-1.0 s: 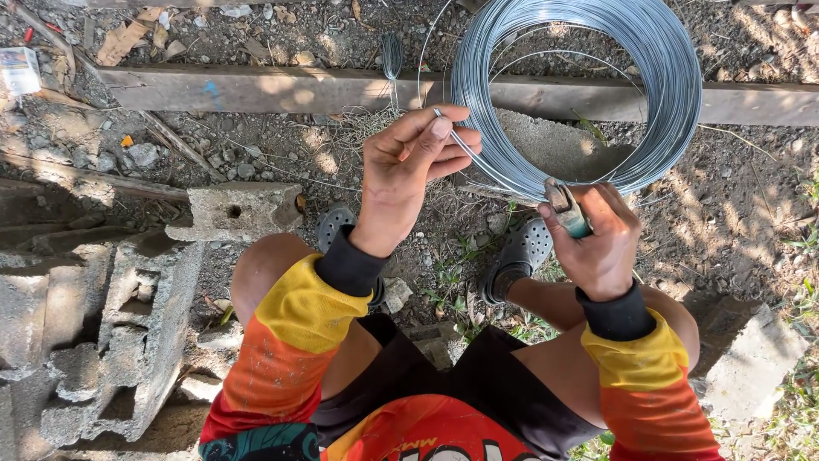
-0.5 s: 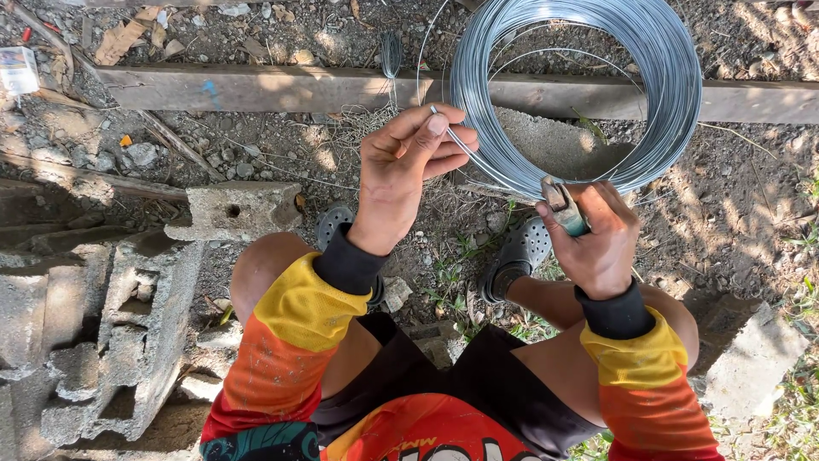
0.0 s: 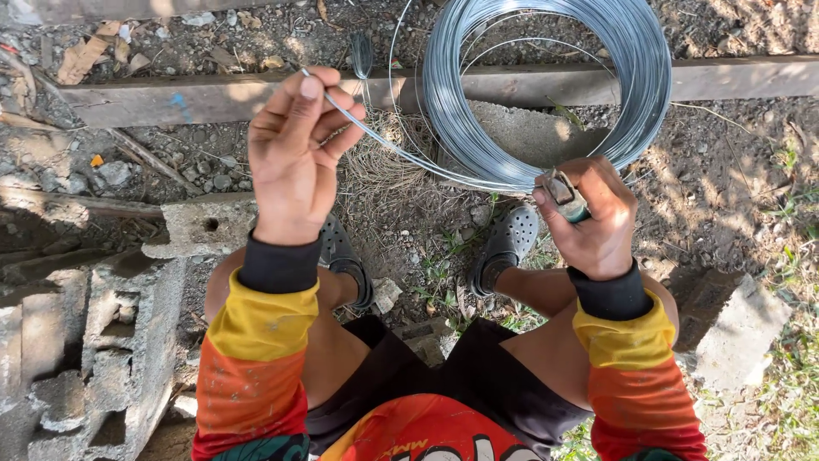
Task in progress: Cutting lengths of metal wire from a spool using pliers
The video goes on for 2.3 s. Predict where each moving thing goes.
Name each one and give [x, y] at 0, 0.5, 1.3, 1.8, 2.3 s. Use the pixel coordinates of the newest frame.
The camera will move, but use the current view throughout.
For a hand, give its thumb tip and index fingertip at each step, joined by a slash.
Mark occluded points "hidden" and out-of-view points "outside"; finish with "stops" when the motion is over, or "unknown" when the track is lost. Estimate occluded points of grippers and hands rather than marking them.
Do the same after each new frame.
green-handled pliers: [564, 196] [585, 200] [595, 203] [595, 217] [530, 226]
bunch of metal wire strands: [412, 158] [404, 163] [390, 171] [393, 185] [428, 216]
left hand: [314, 88]/[327, 73] [292, 77]/[309, 67] [261, 77]/[279, 67] [269, 78]/[285, 70] [378, 117]/[350, 85]
right hand: [538, 185]/[555, 180] [555, 186]/[562, 185] [562, 189]/[568, 189] [564, 196]/[571, 201] [532, 209]/[535, 207]

